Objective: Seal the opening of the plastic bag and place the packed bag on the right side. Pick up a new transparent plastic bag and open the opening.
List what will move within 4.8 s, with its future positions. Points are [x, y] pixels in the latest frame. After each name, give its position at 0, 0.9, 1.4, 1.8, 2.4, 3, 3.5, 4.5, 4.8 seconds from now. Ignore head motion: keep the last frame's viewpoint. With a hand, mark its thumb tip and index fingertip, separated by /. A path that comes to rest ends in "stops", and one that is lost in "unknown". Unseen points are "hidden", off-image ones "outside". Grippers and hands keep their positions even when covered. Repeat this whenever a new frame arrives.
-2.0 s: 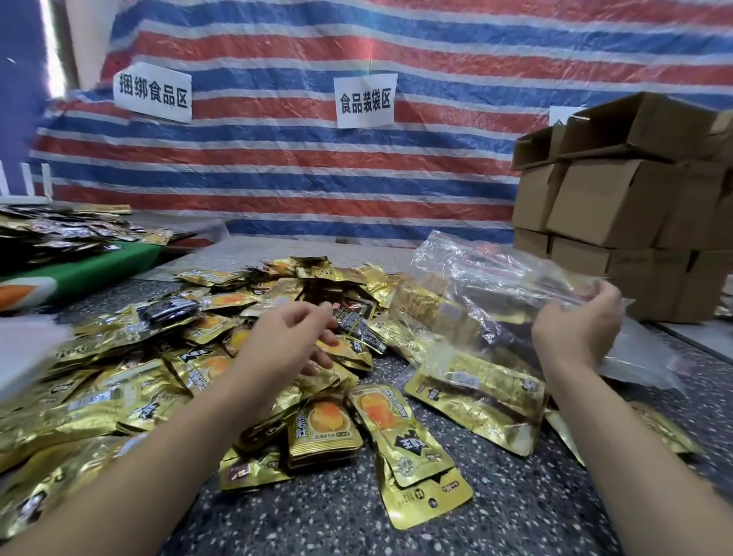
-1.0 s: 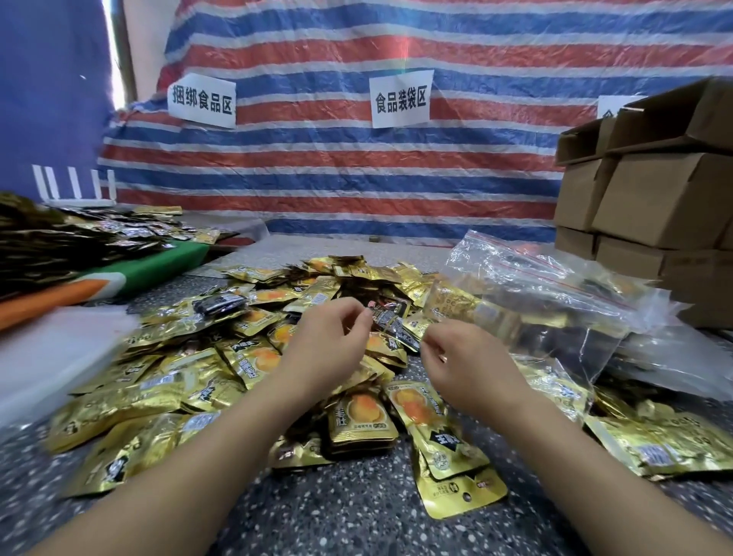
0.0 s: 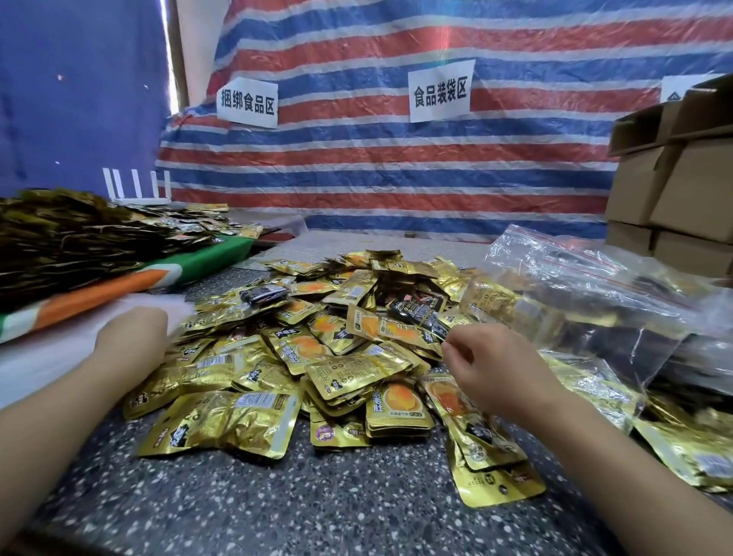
transparent zip bag: hidden hidden hidden [199, 274] [367, 326] [407, 318] [493, 320] [502, 324] [508, 334]
left hand: [149, 339]/[148, 345] [175, 319]/[152, 332] [157, 301]/[150, 328] [190, 276]/[198, 245] [407, 305]/[421, 289] [443, 348]/[460, 331] [434, 335]/[428, 344] [446, 361]/[414, 361] [423, 350]/[437, 361]
right hand: [442, 342]/[456, 363] [444, 341]/[457, 362] [445, 341]/[459, 363] [448, 339]/[463, 363] [461, 314]/[449, 342] [471, 307]/[453, 317] [423, 328]/[417, 337] [416, 331]/[426, 347] [417, 329]/[430, 349]

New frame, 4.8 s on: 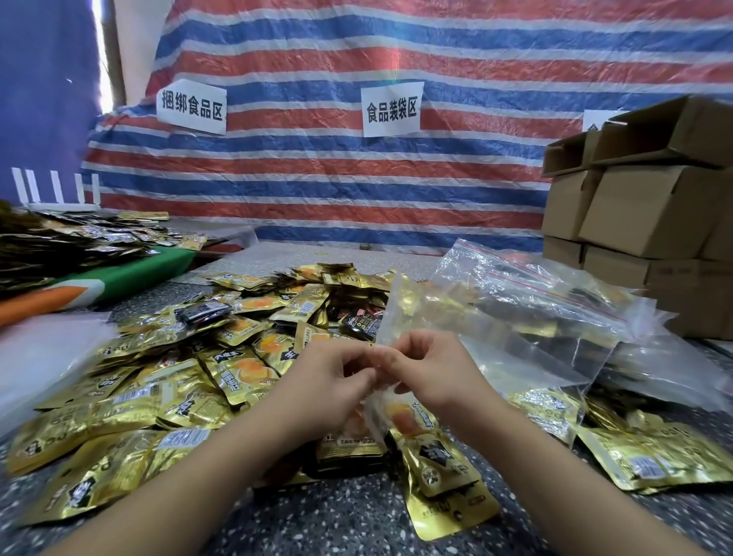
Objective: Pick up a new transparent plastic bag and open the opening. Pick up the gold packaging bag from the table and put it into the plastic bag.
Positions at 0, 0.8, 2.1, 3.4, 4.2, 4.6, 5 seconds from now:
transparent zip bag: [460, 350] [467, 358] [403, 464] [381, 484] [367, 466] [358, 467] [358, 465]
bunch of gold snack packets: [435, 461] [435, 461] [435, 461] [443, 316] [402, 359] [405, 381] [411, 387]
left hand: [375, 370]/[390, 381] [405, 382]/[381, 384] [348, 362]/[324, 385] [350, 370]/[332, 392] [356, 329]/[341, 355] [355, 337]/[347, 354] [361, 338]/[349, 305]
right hand: [369, 348]/[383, 369] [424, 332]/[439, 359] [427, 350]/[424, 367] [460, 297]/[441, 299] [405, 340]/[390, 321] [399, 360]/[384, 349] [403, 367]/[391, 363]

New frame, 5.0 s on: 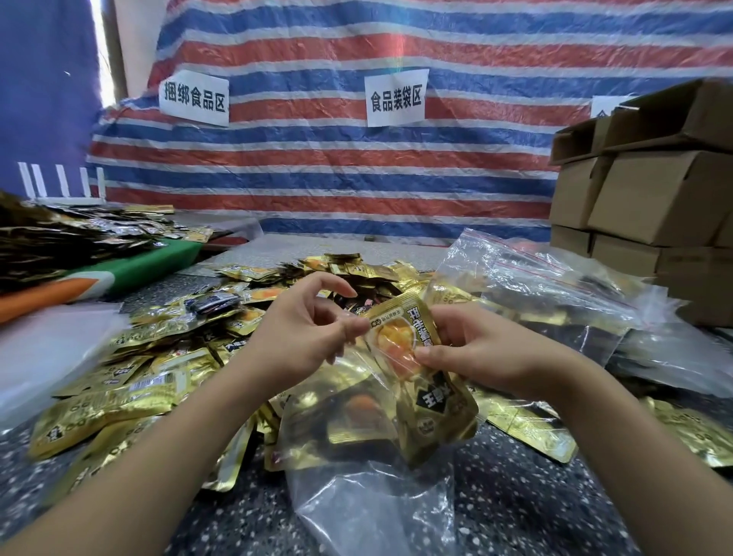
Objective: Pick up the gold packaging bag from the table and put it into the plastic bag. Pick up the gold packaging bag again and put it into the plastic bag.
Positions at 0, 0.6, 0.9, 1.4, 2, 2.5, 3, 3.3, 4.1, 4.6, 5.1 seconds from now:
transparent zip bag: [369, 449] [385, 441] [395, 436] [404, 414] [411, 421] [394, 416] [378, 421] [365, 416] [362, 419] [366, 421] [370, 427]
bunch of gold snack packets: [421, 373] [412, 383] [418, 391] [397, 383] [417, 424] [383, 427] [363, 434] [354, 433] [348, 441] [350, 442] [356, 449]
bunch of gold snack packets: hidden hidden hidden hidden hidden hidden hidden hidden [425, 287] [471, 278] [479, 287]
left hand: [371, 325]/[358, 294] [368, 295]/[367, 308] [379, 323]/[389, 358] [357, 279]/[386, 312] [391, 359]/[398, 385] [374, 317]/[400, 335] [350, 320]/[369, 337] [339, 311]/[345, 330] [343, 311]/[353, 334] [349, 312]/[359, 336] [359, 323]/[369, 344]
right hand: [412, 354]/[400, 350] [393, 347]/[406, 375] [400, 329]/[409, 380] [417, 313]/[417, 318] [423, 304]/[431, 317] [429, 293]/[428, 304] [435, 321]/[417, 328] [377, 365]/[380, 358] [458, 296]/[447, 299] [504, 278]/[490, 276] [498, 270]/[493, 260]

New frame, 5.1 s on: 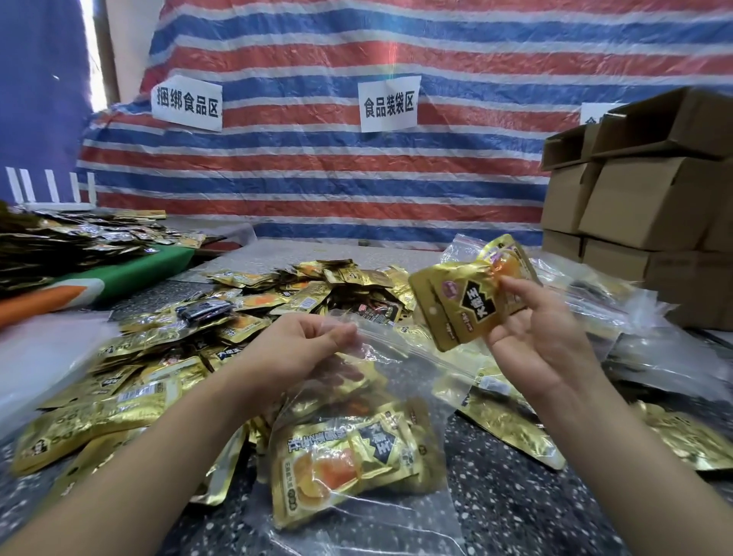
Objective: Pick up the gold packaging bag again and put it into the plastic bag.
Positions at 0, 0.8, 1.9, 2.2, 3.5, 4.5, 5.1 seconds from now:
transparent zip bag: [366, 436] [364, 442] [361, 459] [371, 460] [382, 403] [408, 405] [398, 433]
bunch of gold snack packets: [353, 459] [357, 469] [355, 507] [362, 507] [354, 455] [381, 474] [377, 508]
bunch of gold snack packets: [474, 293] [436, 335] [435, 392] [435, 399] [376, 369] [397, 393] [390, 436]
left hand: [355, 331]/[365, 351] [357, 325]/[376, 353] [371, 319]/[388, 379] [373, 319]/[391, 383] [323, 283]/[353, 293] [346, 301]/[359, 319] [344, 312]/[366, 325]
right hand: [493, 276]/[489, 266] [437, 309]/[426, 289] [420, 362]/[405, 348] [418, 366]/[408, 361] [423, 303]/[404, 328] [446, 301]/[426, 311] [449, 340]/[437, 340]

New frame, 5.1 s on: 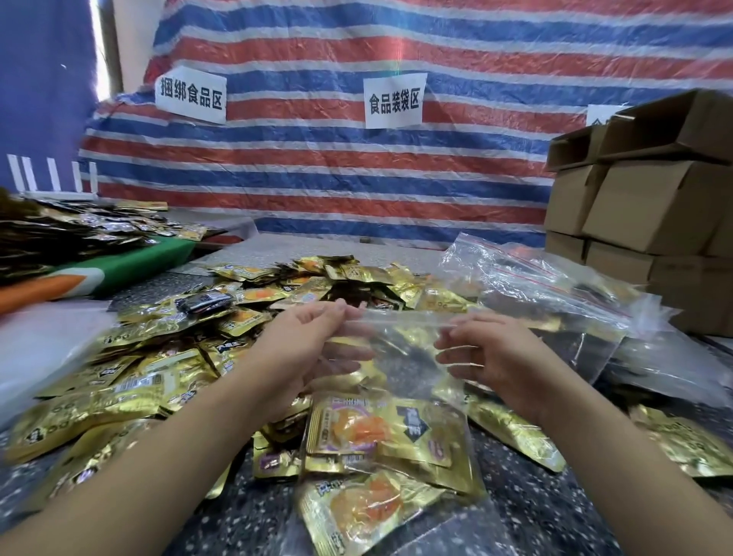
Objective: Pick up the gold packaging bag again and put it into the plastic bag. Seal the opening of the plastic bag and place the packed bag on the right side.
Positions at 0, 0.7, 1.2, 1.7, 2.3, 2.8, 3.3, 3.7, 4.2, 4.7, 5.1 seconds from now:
transparent zip bag: [395, 430] [391, 437] [376, 418] [375, 417] [379, 420] [378, 421] [376, 422] [380, 427] [387, 429] [394, 432] [395, 432]
bunch of gold snack packets: [372, 504] [371, 506] [357, 495] [359, 493] [363, 495] [362, 496] [359, 497] [361, 504] [366, 508] [375, 509] [376, 509]
left hand: [344, 307]/[366, 321] [349, 302]/[370, 314] [341, 295]/[353, 313] [336, 305]/[344, 321] [336, 307]/[347, 321] [343, 308]/[349, 327] [337, 304]/[344, 333] [335, 299]/[345, 325] [329, 298]/[343, 320] [333, 303]/[343, 314] [334, 308]/[339, 303]
right hand: [448, 338]/[437, 337] [392, 314]/[400, 290] [359, 307]/[362, 321] [347, 312]/[356, 324] [340, 309]/[352, 325] [344, 312]/[353, 325] [353, 317]/[370, 329] [407, 330]/[427, 342] [451, 345]/[462, 357] [456, 344]/[470, 357] [456, 339]/[466, 353]

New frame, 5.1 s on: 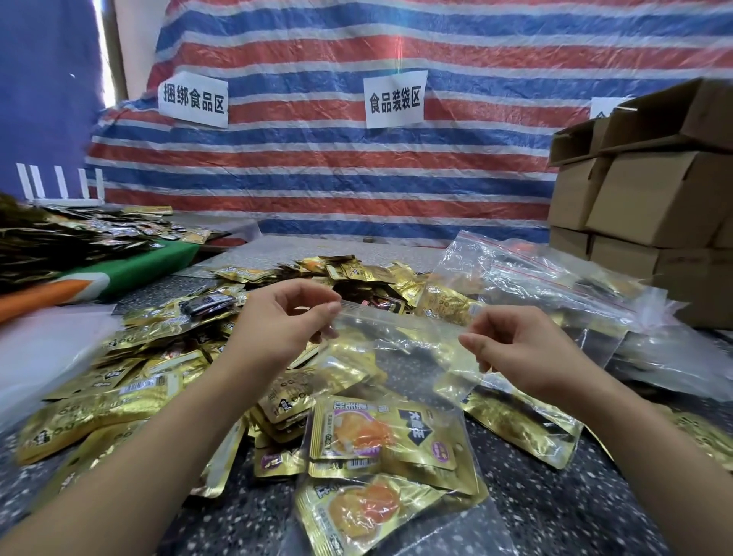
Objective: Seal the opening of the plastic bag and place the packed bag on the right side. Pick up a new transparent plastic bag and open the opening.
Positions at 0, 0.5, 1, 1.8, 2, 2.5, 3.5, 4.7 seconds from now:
transparent zip bag: [392, 430] [408, 425] [384, 406] [509, 333] [521, 336] stops
bunch of gold snack packets: [372, 508] [384, 505] [359, 479] [454, 369] [439, 366] [439, 366] hidden hidden
bunch of gold snack packets: [387, 434] [409, 429] [385, 406] [484, 342] [499, 348] stops
transparent zip bag: hidden hidden hidden hidden hidden hidden [55, 326] [412, 322]
left hand: [334, 307]/[338, 302] [333, 281]/[355, 323] [343, 303]/[354, 321] [333, 290]/[345, 305] [336, 301]/[347, 314] [336, 288]/[333, 353] [97, 334]/[78, 347] [371, 334]/[392, 320]
right hand: [457, 336]/[468, 350] [460, 317]/[457, 334] [425, 356]/[417, 356] [511, 333]/[533, 342] [511, 323]/[542, 322] [417, 350]/[447, 384] [389, 379]/[412, 408] [430, 345]/[413, 367]

